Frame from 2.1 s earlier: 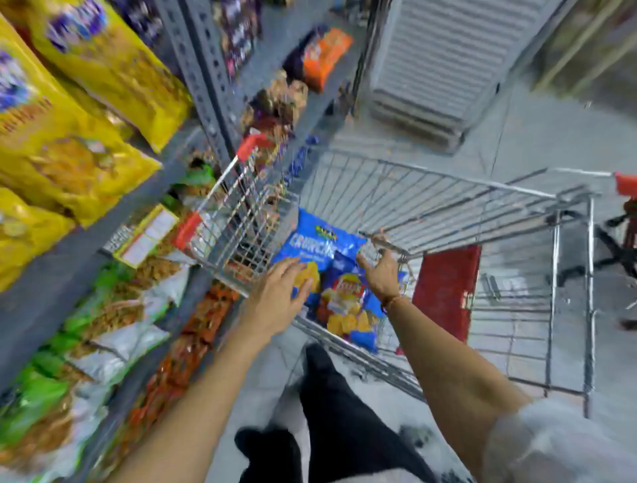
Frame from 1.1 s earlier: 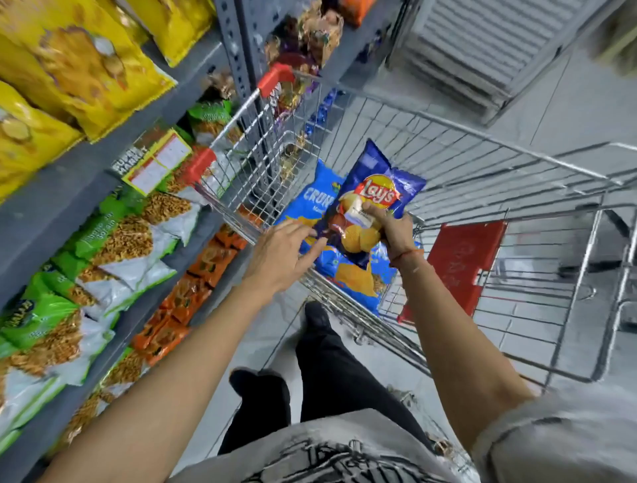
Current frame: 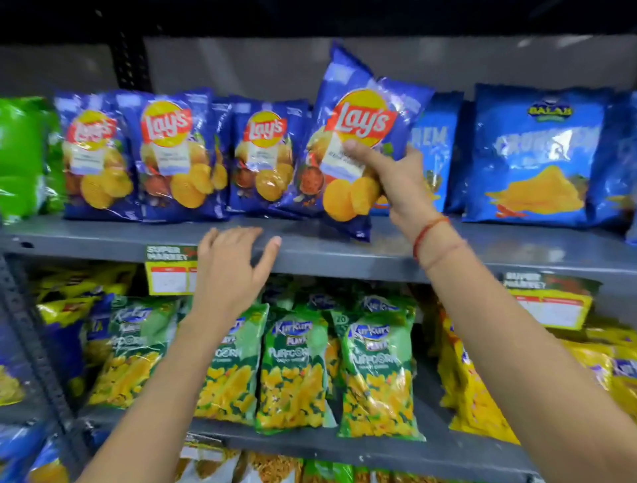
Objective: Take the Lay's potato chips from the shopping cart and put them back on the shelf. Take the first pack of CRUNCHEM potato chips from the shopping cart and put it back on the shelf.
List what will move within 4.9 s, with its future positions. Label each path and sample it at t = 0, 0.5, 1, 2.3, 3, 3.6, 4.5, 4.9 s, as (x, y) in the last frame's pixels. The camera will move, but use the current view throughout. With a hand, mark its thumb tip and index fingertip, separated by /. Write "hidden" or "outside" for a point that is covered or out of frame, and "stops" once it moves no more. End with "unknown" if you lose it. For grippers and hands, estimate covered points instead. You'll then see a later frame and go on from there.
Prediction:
dark blue Lay's chips bag: (350, 149) (285, 170) (291, 173) stops
blue Balaji CRUNCHEM chips bag: hidden hidden hidden outside outside outside (589, 170) (627, 163)
left hand: (276, 241)/(260, 237) (277, 243)/(263, 239) (430, 280)/(417, 266) outside outside outside (574, 198)/(512, 170) (634, 194)/(592, 151)
right hand: (343, 153)/(356, 141) (281, 163)/(301, 158) (520, 234)/(533, 226) outside outside outside (612, 165)/(629, 155) outside

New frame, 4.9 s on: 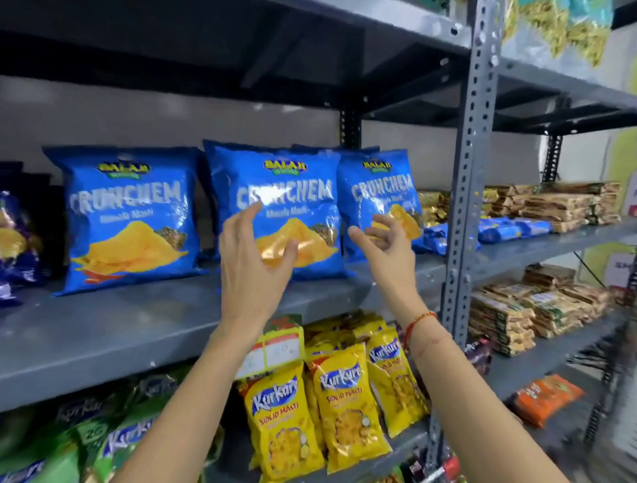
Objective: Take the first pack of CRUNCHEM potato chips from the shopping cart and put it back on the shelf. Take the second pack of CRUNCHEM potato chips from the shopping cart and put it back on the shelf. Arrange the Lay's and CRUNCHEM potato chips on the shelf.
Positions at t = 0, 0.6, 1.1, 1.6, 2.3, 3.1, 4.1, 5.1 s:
blue Balaji CRUNCHEM chips bag: outside outside outside outside outside (268, 220) (113, 231) (117, 233)
left hand: (294, 239)/(262, 205) outside outside outside outside (216, 224)/(216, 213) (58, 248)/(18, 234) outside
right hand: (351, 228)/(367, 217) outside outside outside outside (279, 231)/(302, 207) (127, 212)/(199, 182) outside

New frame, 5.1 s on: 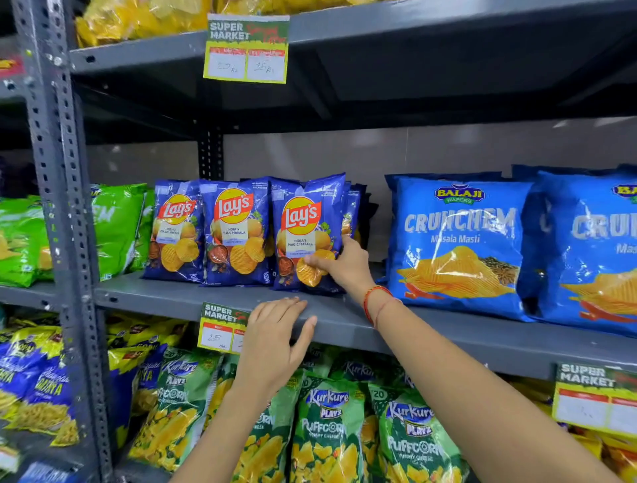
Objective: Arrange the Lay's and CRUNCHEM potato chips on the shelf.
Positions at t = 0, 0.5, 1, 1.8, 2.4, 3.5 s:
blue Balaji CRUNCHEM chips bag: (597, 254) (597, 254) (597, 254) (597, 254) (597, 254) outside
left hand: (312, 319)/(305, 310) (312, 321)/(304, 309) (386, 253)/(379, 243) (437, 228)/(413, 226) (624, 235)/(589, 204) (632, 250)/(555, 229)
right hand: (304, 260)/(323, 245) (311, 249)/(337, 245) (481, 216)/(521, 207) (471, 214)/(483, 217) outside outside

